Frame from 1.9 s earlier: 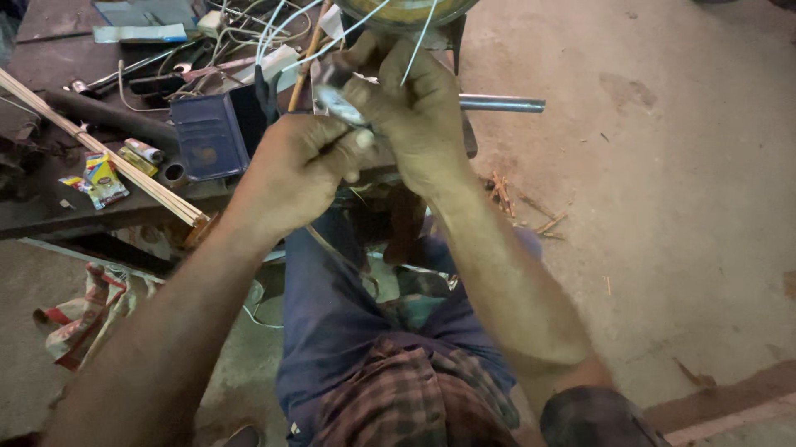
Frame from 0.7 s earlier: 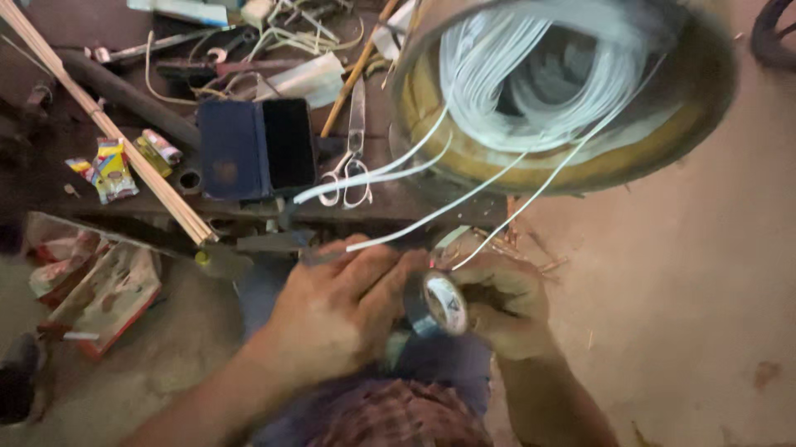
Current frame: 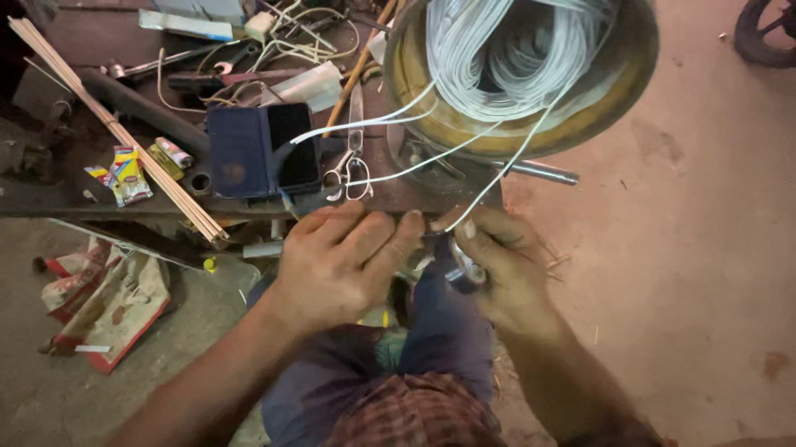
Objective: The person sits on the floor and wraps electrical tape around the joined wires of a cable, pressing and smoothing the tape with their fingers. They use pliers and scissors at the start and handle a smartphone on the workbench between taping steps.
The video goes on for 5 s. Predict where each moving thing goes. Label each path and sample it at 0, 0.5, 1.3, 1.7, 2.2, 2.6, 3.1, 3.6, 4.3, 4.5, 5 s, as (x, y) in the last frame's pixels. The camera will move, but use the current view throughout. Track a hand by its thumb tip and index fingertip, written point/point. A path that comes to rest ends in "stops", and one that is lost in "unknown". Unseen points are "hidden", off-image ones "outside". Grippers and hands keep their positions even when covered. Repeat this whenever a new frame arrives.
black electrical tape roll: (461, 262) (434, 252) (433, 227) (445, 265) (488, 311) (447, 310) (405, 331) (354, 304) (324, 286) (334, 312) (383, 350)
white lead wire with taped joint: (507, 165) (507, 160) (517, 155) (493, 174) (501, 180) stops
left hand: (396, 251)/(418, 213) (396, 275)/(416, 229) (390, 285)/(412, 231) (369, 285)/(425, 207) (426, 261)/(438, 212) (425, 322)/(427, 284) (376, 313)/(370, 298) (318, 317)/(310, 281) (307, 297)/(305, 268) (301, 309)/(293, 288) (354, 337)/(355, 313)
right hand: (466, 221)/(446, 221) (441, 208)/(423, 194) (445, 209)/(428, 187) (451, 245)/(432, 238) (499, 303)/(482, 268) (464, 307)/(457, 268) (417, 324)/(423, 287) (375, 299)/(388, 270) (321, 279)/(327, 260) (352, 305)/(369, 276) (393, 334)/(406, 308)

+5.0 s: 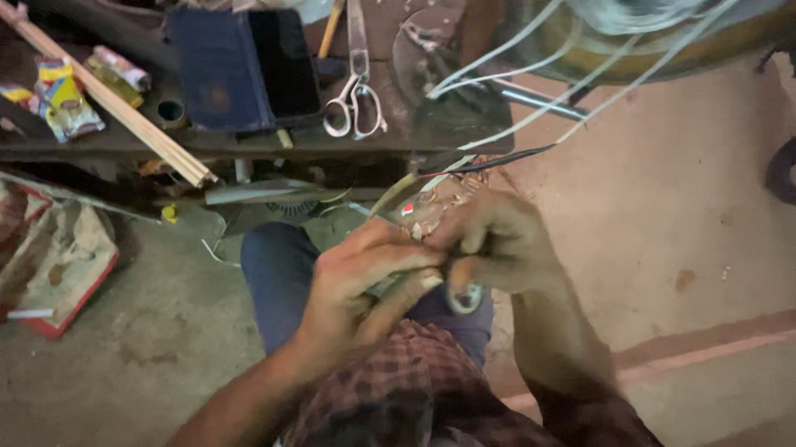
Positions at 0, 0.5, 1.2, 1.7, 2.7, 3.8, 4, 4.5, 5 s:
black electrical tape roll: (461, 288) (538, 231) (739, 236) (492, 231) (477, 238) (457, 241) (483, 220) (498, 270) (477, 297)
white lead wire with taped joint: (609, 103) (629, 86) (721, 65) (614, 104) stops
white lead wire with taped joint: (541, 112) (541, 112) (684, 93) (621, 143) (622, 144) (605, 152) (615, 160) (632, 151) (607, 161)
left hand: (436, 277)/(436, 252) (419, 202)/(411, 152) (467, 202)/(461, 196) (434, 233)/(442, 217) (454, 220)/(439, 215) (450, 277)/(463, 248) (472, 276)/(477, 256) (475, 281)/(476, 269) (438, 279)/(470, 236)
right hand: (462, 271)/(472, 245) (530, 237)/(525, 204) (795, 218)/(692, 191) (501, 218)/(491, 190) (472, 222)/(470, 201) (470, 274)/(504, 224) (486, 230)/(518, 238) (494, 256)/(479, 229) (511, 286)/(488, 267)

